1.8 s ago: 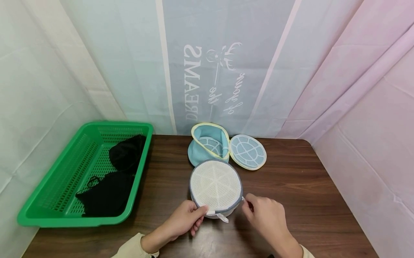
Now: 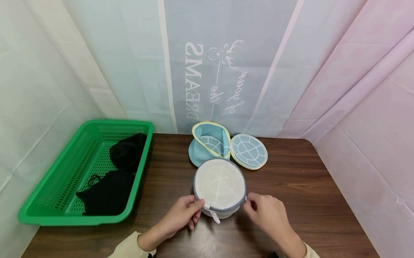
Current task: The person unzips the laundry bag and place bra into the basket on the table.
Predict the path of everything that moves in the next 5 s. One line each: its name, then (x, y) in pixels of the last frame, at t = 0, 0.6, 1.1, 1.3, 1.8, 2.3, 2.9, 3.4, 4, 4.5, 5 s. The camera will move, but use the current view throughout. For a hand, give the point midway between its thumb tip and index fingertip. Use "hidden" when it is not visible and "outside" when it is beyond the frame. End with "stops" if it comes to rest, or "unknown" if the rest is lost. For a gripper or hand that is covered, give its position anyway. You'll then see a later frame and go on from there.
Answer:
left hand: (205, 208) (205, 207) (208, 211) (208, 211) (213, 216) (215, 216) stops
right hand: (256, 209) (253, 217) (250, 220) (247, 221) (242, 224) (233, 224) (227, 225) (227, 225) (229, 226) (230, 225) (232, 224)

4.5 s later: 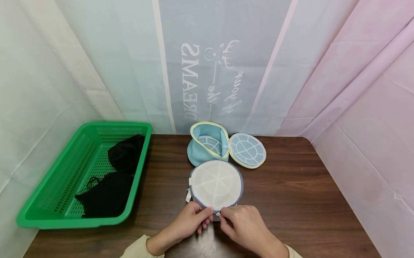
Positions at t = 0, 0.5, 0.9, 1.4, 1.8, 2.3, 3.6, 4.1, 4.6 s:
right hand: (229, 225) (231, 224) (238, 222) (245, 217) (251, 212) (258, 201) (256, 187) (258, 192) (259, 197)

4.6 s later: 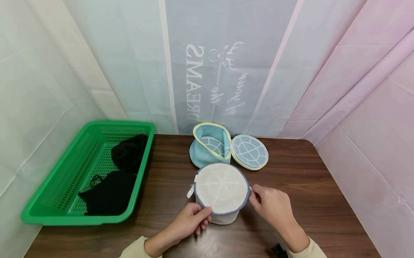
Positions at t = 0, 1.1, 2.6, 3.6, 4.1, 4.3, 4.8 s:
right hand: (261, 199) (261, 215) (251, 230) (235, 235) (229, 235) stops

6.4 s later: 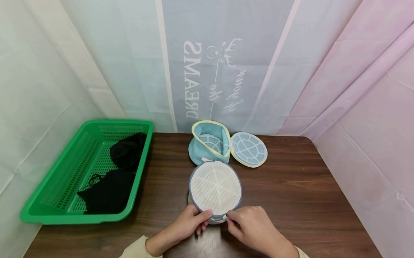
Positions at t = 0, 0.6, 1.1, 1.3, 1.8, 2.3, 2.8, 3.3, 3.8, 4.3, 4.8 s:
left hand: (213, 221) (211, 221) (211, 221) (211, 221) (210, 222) (209, 218) (207, 214) (208, 215) (202, 213) (204, 214) (206, 216)
right hand: (236, 227) (246, 222) (254, 214) (256, 208) (256, 197) (255, 199) (254, 205) (255, 212) (251, 219) (248, 224) (245, 226)

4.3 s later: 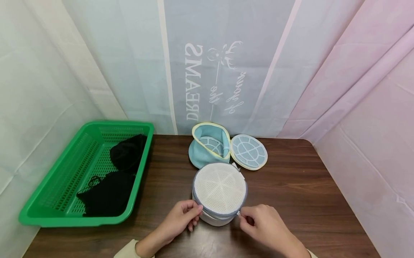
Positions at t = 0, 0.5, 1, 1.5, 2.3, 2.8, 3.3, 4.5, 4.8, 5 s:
left hand: (204, 215) (207, 217) (217, 228) (218, 225) (217, 224) (215, 223) (214, 224) stops
right hand: (249, 225) (246, 227) (243, 227) (235, 232) (234, 231) (235, 231) (237, 229) (250, 220) (256, 215) (258, 213)

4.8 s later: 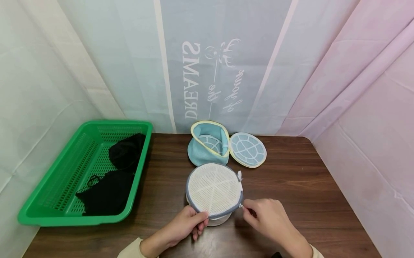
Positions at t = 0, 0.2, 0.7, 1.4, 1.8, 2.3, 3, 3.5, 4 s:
left hand: (210, 224) (209, 225) (207, 223) (208, 220) (196, 211) (185, 200) (191, 200) (195, 204) (197, 205)
right hand: (253, 215) (256, 212) (257, 207) (255, 204) (255, 203) (249, 200) (207, 206) stops

